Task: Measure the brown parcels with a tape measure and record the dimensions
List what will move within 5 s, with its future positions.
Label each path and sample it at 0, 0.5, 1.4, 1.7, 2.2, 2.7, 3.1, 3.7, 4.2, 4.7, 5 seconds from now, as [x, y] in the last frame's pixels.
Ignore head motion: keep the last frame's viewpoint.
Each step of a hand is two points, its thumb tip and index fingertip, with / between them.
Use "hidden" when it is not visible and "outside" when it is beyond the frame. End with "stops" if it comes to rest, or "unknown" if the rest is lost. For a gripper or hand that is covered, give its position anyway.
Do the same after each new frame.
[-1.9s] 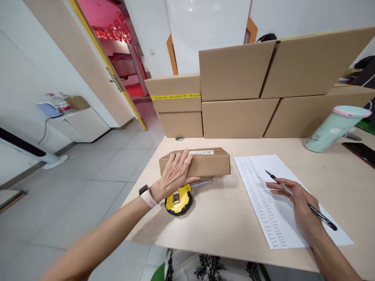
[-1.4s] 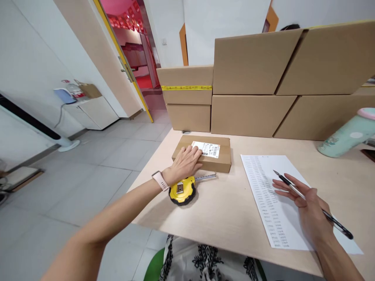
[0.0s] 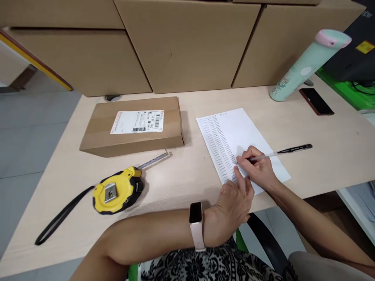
right hand: [238, 157]/[247, 162] [237, 157]/[245, 163] [236, 158]/[246, 163] [237, 157]/[245, 163] [237, 157]/[247, 163] [237, 157]/[247, 163] [237, 157]/[247, 163] [238, 156]/[247, 162] [239, 156]/[249, 162] [239, 156]/[248, 162] [245, 149]/[247, 152]

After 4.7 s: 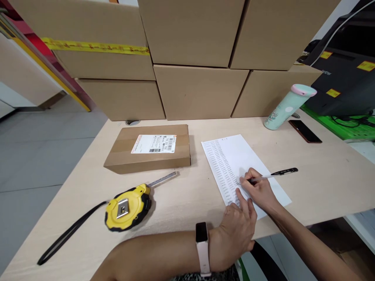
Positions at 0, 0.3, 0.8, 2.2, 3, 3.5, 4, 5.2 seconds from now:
yellow and black tape measure: [128, 208] [128, 208] [128, 208] [84, 146] [94, 147] stops
black and clear pen: [268, 176] [280, 184] [238, 215] stops
left hand: [256, 238]/[251, 200] [256, 238]/[251, 200] [221, 258]/[213, 217] [53, 134]/[70, 132] [69, 137]/[82, 136] stops
right hand: [241, 178]/[250, 184] [246, 172]/[248, 174] [257, 173]/[251, 162] [182, 144]/[181, 141] [185, 143]/[183, 144] [185, 143]/[184, 142] [183, 143]/[186, 136] [184, 142]/[186, 135]

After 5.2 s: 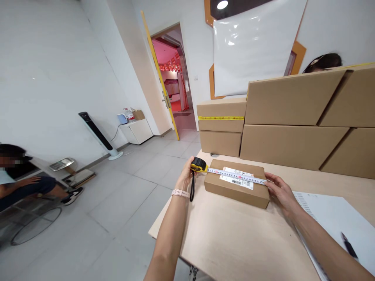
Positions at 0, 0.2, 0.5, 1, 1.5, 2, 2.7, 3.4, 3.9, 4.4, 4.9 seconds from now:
small brown parcel with white label: [237, 183] [237, 183] [237, 183] [237, 183] [237, 183] [237, 183] [237, 183] [237, 183] [237, 183] [242, 187] [242, 173]
yellow and black tape measure: [199, 165] [198, 166] [198, 167] [239, 263] [229, 237] [230, 238] [230, 237] [229, 237] [191, 201] [194, 193] [200, 173]
right hand: [264, 180]/[265, 174] [264, 180]/[265, 174] [267, 178]/[269, 174] [247, 162]/[246, 161] [236, 162]/[234, 162] [235, 164]/[234, 164] [235, 165]/[235, 164] [234, 163]/[234, 163] [282, 192]/[276, 186] [274, 203]/[269, 192] [263, 177]/[267, 163]

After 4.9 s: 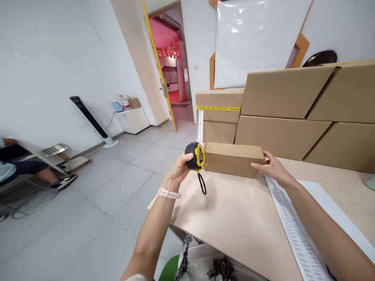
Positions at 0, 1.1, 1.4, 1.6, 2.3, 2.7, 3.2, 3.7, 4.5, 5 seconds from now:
yellow and black tape measure: [195, 156] [220, 206] [221, 207] [223, 209] [223, 208] [223, 209] [221, 217] [201, 214] [213, 197] [211, 192]
black and clear pen: [310, 211] [310, 211] [310, 211] [310, 211] [310, 211] [310, 211] [310, 211] [310, 211] [325, 237] outside
left hand: [193, 156]/[200, 150] [219, 200]/[230, 193] [217, 201]/[230, 193] [221, 205]/[233, 196] [221, 204]/[235, 198] [220, 207]/[232, 198] [228, 244]/[229, 189] [191, 223]/[216, 196] [203, 201]/[223, 184] outside
right hand: [252, 162]/[257, 151] [238, 137]/[232, 144] [235, 140]/[232, 148] [235, 140]/[234, 149] [234, 140]/[234, 149] [234, 140]/[235, 150] [243, 134]/[239, 133] [286, 200]/[286, 200] [320, 229]/[325, 230] outside

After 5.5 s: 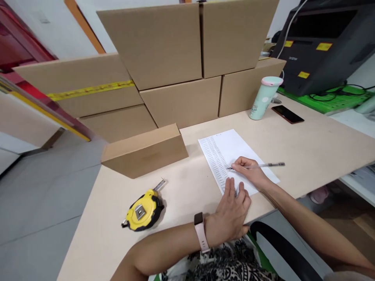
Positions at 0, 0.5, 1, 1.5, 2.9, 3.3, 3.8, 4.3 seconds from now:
black and clear pen: [257, 166] [253, 162] stops

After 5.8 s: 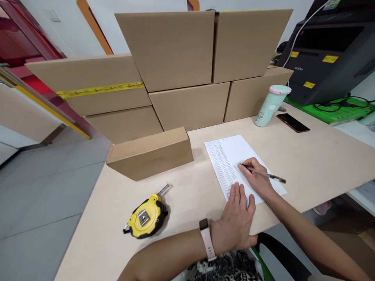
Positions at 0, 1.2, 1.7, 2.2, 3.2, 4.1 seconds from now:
small brown parcel with white label: [151, 154] [151, 154] [151, 154] [151, 154] [151, 154] [160, 158]
yellow and black tape measure: [147, 217] [147, 217] [147, 217] [147, 217] [153, 219] [124, 234]
black and clear pen: [262, 173] [238, 192] stops
left hand: [262, 238]/[253, 196] [203, 184]/[207, 176] unknown
right hand: [241, 166]/[244, 168] [165, 239]/[160, 218] [168, 268]/[158, 237] [176, 230]/[175, 215] [182, 195]/[178, 187] [167, 152]/[167, 131]

